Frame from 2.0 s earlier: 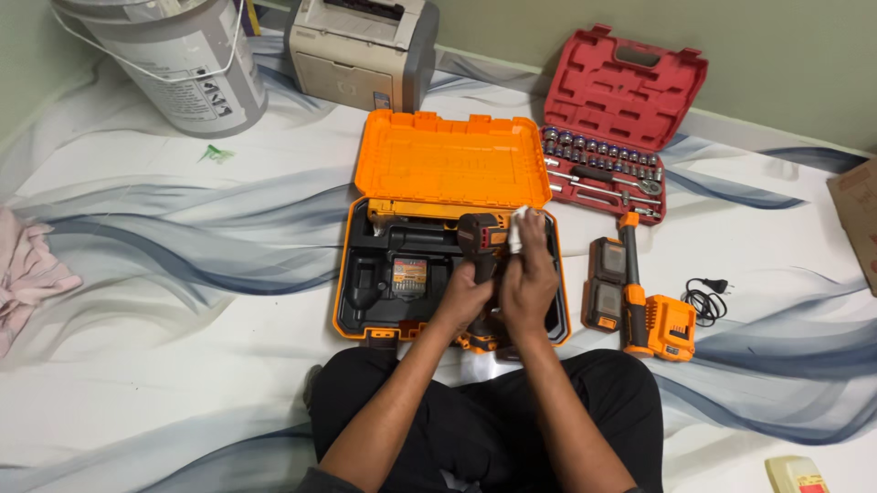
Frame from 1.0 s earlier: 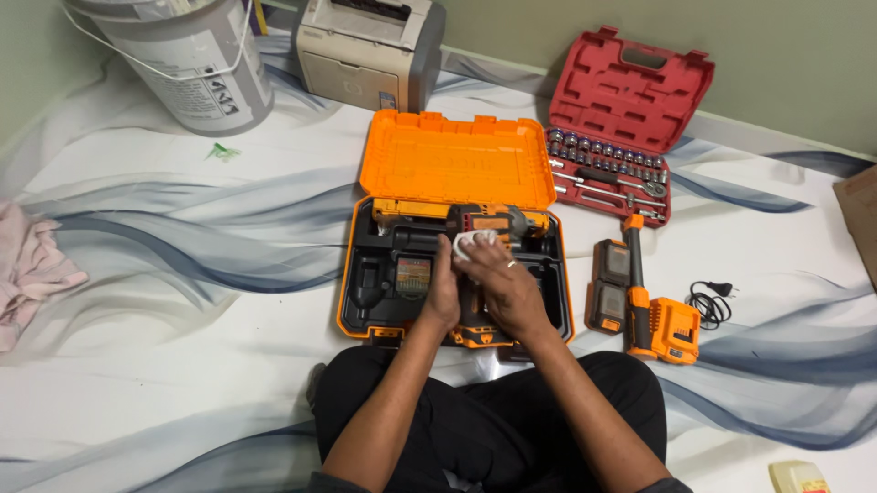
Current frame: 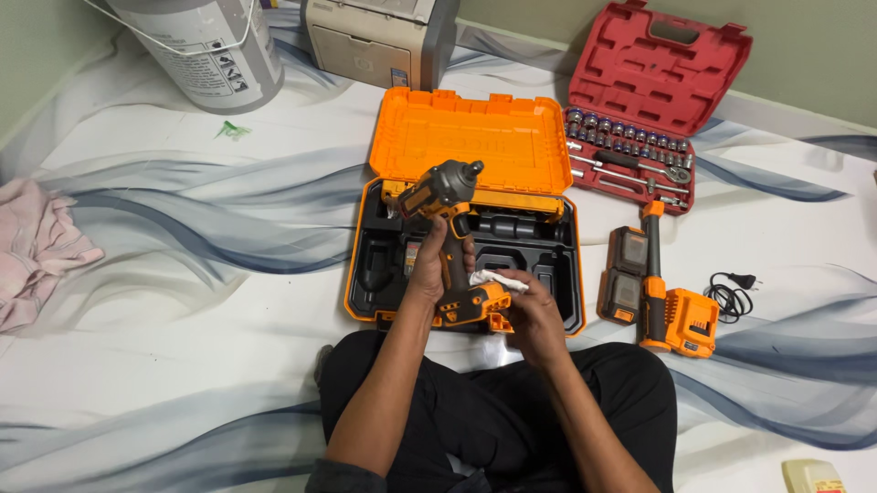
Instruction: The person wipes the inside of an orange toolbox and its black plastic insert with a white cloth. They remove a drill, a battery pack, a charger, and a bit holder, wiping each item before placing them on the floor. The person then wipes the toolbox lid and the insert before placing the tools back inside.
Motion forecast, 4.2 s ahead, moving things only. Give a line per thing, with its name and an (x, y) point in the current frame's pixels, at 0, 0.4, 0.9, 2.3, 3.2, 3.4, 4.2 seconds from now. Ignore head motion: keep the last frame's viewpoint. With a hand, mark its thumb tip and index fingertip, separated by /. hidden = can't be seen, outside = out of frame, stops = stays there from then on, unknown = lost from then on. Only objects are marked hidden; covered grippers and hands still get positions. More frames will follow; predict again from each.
orange and black cordless impact drill: (454, 240) (436, 239) (430, 237) (442, 254) (472, 276) (479, 275) (477, 263)
white cloth: (500, 281) (500, 273) (524, 274) (548, 246) (529, 214) (524, 206) (519, 224)
left hand: (438, 219)/(462, 235) (432, 211)/(443, 227) (439, 215)/(441, 224) (468, 247)/(475, 246) (509, 301)/(506, 284) (507, 288)/(506, 282) (473, 249)/(500, 283)
right hand: (516, 296)/(502, 275) (513, 298)/(500, 262) (536, 287)/(528, 267) (559, 260)/(558, 232) (519, 236)/(486, 217) (545, 218)/(515, 189) (524, 247)/(526, 218)

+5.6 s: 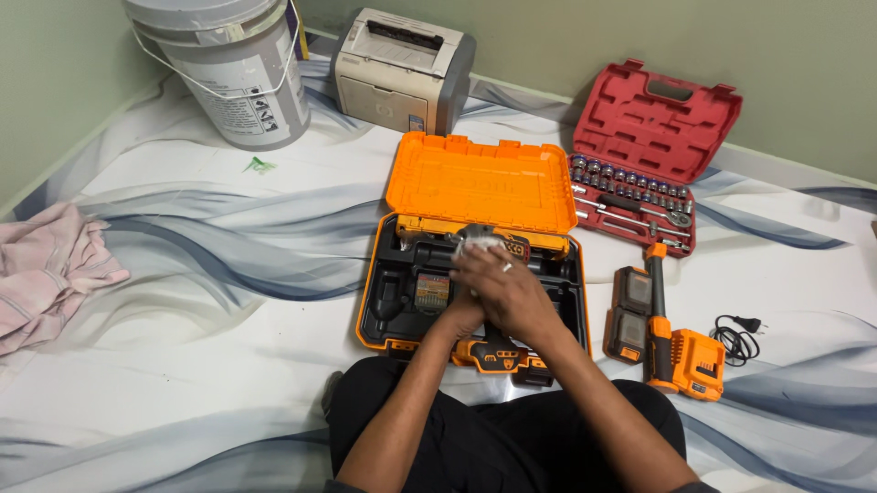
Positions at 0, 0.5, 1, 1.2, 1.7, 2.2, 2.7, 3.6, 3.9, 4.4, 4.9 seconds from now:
orange and black cordless impact drill: (493, 290) (498, 287) (491, 284) (484, 279) (502, 282) (562, 304) (686, 307) (703, 288) (708, 285) (704, 288) (702, 290)
white cloth: (480, 248) (500, 272) (507, 282) (507, 309) hidden hidden hidden hidden hidden hidden hidden
left hand: (510, 302)/(508, 272) (511, 312)/(520, 287) (454, 268)/(518, 278) (444, 251)/(509, 253) (475, 255)/(524, 257) (570, 286)/(592, 293) (663, 339)/(661, 323) (704, 299)/(692, 291) (694, 310)/(684, 289) (696, 333)/(686, 304) (654, 312)/(652, 294)
right hand: (473, 287)/(452, 270) (526, 302)/(497, 286) (520, 315)/(500, 291) (525, 350)/(499, 333) (527, 327)/(512, 333) (559, 329)/(553, 323) (682, 317)/(670, 310) (710, 287)/(701, 300) (717, 283)/(713, 289) (712, 289)/(716, 292) (743, 285)/(733, 289)

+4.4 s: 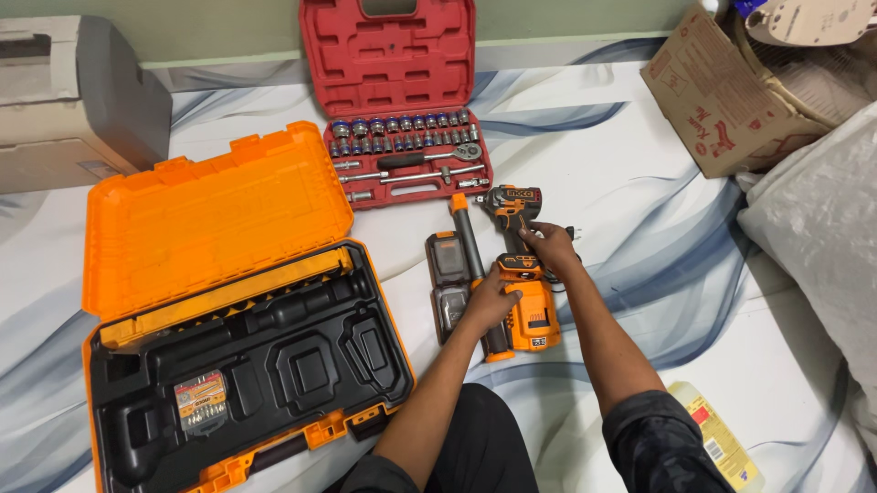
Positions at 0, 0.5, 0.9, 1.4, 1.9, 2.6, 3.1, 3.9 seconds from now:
white cloth: hidden hidden (387, 302) (311, 389) hidden hidden hidden (274, 388)
small clear case of screwdriver bits: (201, 403) (201, 403) (201, 403) (201, 403) (201, 403) (203, 407) (201, 408) (237, 407)
left hand: (519, 294)/(503, 261) (470, 298)/(464, 272) (331, 355)/(335, 333) (183, 393)/(177, 383) (161, 399)/(165, 387) (139, 396)/(137, 388) (121, 393)/(123, 386) (192, 369)/(255, 366)
right hand: (521, 231)/(528, 227) (541, 223)/(537, 227) (394, 301)/(385, 275) (292, 375)/(290, 371) (220, 426)/(204, 424) (223, 433)/(220, 432) (199, 436)/(220, 408) (239, 385)/(244, 380)

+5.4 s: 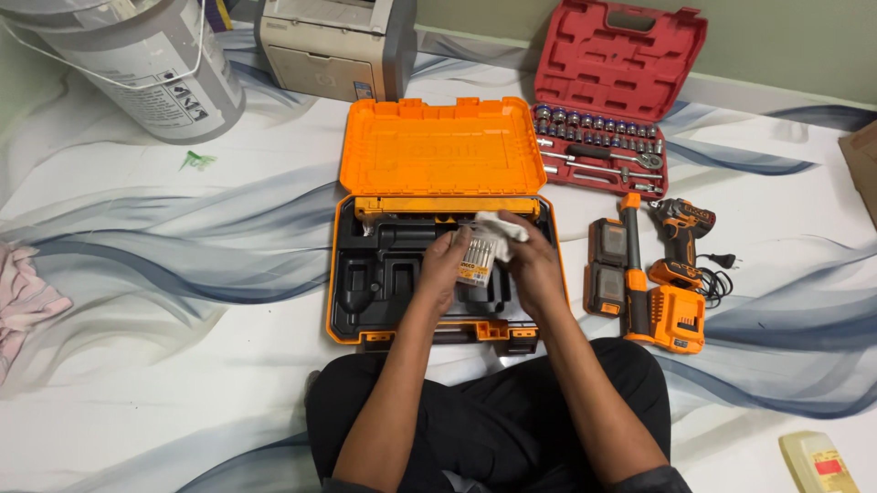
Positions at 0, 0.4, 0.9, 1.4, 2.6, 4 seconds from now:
white cloth: (500, 233) (464, 259) (511, 251) (569, 302) (699, 348) (757, 353)
small clear case of screwdriver bits: (477, 257) (474, 253) (470, 248) (547, 265) (689, 316) (716, 335)
left hand: (468, 223)/(480, 238) (436, 223)/(463, 213) (429, 227)/(476, 219) (522, 243)/(551, 256) (676, 337)/(685, 309) (764, 370)/(749, 345)
right hand: (512, 242)/(503, 218) (471, 286)/(469, 249) (525, 256)/(508, 236) (568, 277)/(559, 282) (704, 334)/(699, 330) (780, 351)/(771, 337)

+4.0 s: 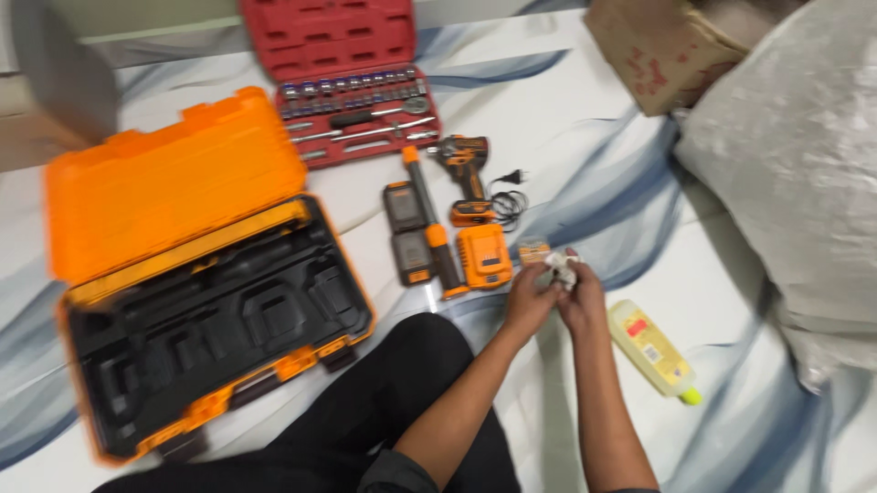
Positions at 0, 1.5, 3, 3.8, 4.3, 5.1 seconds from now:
white cloth: (559, 270) (299, 220) (356, 281) (307, 226) (102, 306) (199, 299)
long orange holder of black sockets: (189, 253) (177, 254) (155, 292) (144, 304) (139, 299) (128, 309)
left hand: (563, 285)/(549, 265) (91, 302)/(57, 284) (8, 332)/(38, 287) (58, 336)/(121, 282) (50, 346)/(130, 283) (10, 366)/(107, 288)
right hand: (576, 260)/(569, 248) (293, 232)/(284, 200) (325, 263)/(325, 254) (309, 229)/(302, 202) (112, 334)/(65, 327) (278, 249)/(245, 241)

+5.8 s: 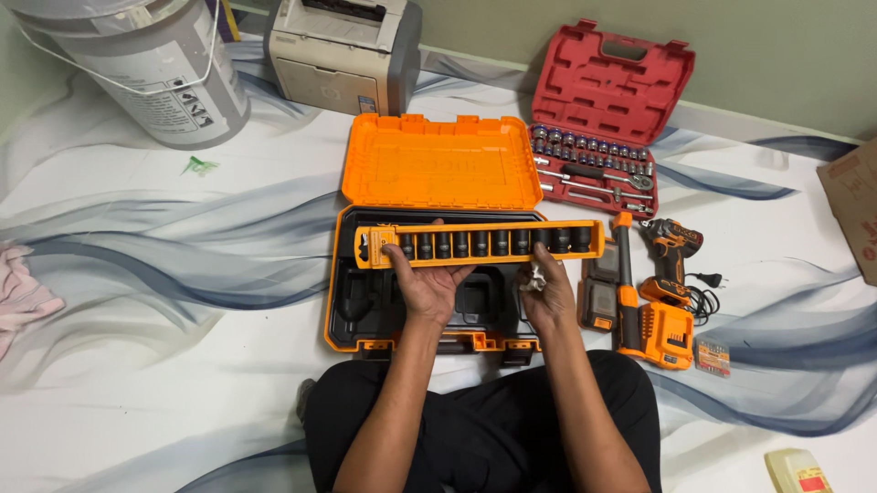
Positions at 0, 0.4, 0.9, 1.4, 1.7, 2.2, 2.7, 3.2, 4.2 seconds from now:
white cloth: (534, 278) (529, 275) (532, 279) (527, 279) (548, 294) (534, 226) (447, 233) (596, 234) (587, 285)
left hand: (383, 248)/(442, 221) (385, 247)/(435, 219) (383, 246)/(441, 220) (382, 247)/(437, 218) (379, 248)/(431, 218) (390, 247)/(439, 222) (392, 240)/(443, 221) (385, 244)/(425, 216) (401, 254)/(448, 230)
right hand: (538, 246)/(541, 252) (541, 241)/(539, 242) (541, 239)/(533, 244) (547, 242)/(526, 243) (564, 260)/(560, 266) (527, 223)/(531, 213) (446, 236)/(434, 211) (600, 221)/(597, 209) (612, 256)/(589, 264)

